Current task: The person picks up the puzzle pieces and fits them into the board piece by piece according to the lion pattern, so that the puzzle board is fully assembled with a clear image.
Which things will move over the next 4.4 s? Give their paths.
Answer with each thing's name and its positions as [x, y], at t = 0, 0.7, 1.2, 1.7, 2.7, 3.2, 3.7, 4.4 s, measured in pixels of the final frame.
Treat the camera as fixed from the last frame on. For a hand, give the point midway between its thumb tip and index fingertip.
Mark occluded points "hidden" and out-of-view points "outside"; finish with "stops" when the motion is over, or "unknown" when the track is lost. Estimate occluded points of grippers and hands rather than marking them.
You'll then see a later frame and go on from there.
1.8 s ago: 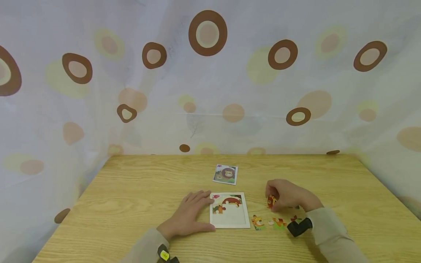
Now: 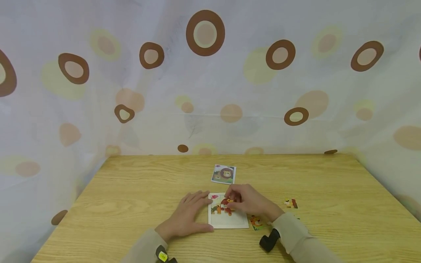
right hand: [230, 199] [227, 202] [228, 203] [229, 203] [226, 207] [227, 204] [239, 196] [272, 195]

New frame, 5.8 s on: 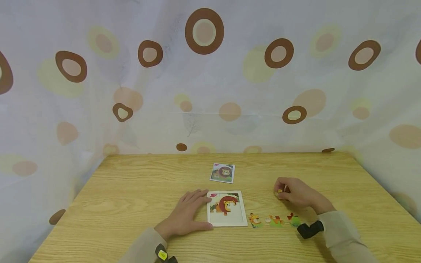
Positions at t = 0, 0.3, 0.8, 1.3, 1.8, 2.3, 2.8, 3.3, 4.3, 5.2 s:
puzzle piece with lion's face and mane edge: [281, 191] [266, 193] [251, 198] [239, 202] [236, 204] stops
right hand: [278, 192] [264, 191] [251, 195] [239, 199] [236, 201] [237, 202] [237, 202] [236, 202] [248, 204] [254, 215]

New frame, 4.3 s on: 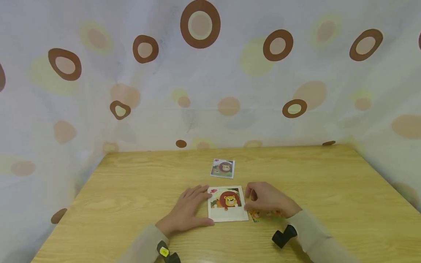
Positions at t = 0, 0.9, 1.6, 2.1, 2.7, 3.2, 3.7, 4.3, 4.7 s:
corner puzzle piece with orange lion cub: [255, 216] [251, 215] [227, 210] [217, 211] stops
right hand: [249, 200] [255, 211] [227, 203] [220, 205] [219, 206] [219, 206] [237, 202] [269, 205] [278, 214]

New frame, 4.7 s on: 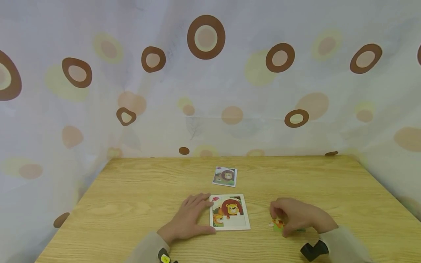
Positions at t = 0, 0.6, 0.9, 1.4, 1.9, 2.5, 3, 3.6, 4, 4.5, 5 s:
orange and green puzzle piece with lion's body: [278, 224] [273, 224] [260, 210] [243, 212] [233, 217] [229, 218] stops
right hand: [281, 223] [276, 219] [261, 207] [243, 206] [235, 212] [232, 214] [229, 215] [229, 217] [230, 220] [242, 220] [267, 212]

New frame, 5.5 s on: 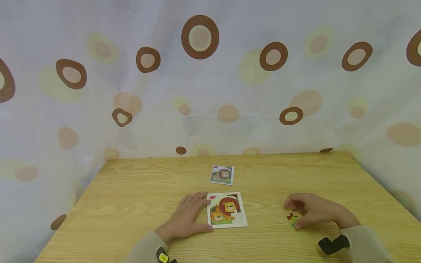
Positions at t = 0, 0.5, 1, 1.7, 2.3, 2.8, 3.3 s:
green corner puzzle piece with red-brown tab: [294, 220] [295, 220] [287, 216] [255, 212] [239, 215] stops
right hand: [291, 213] [298, 218] [285, 209] [256, 203] [240, 208] stops

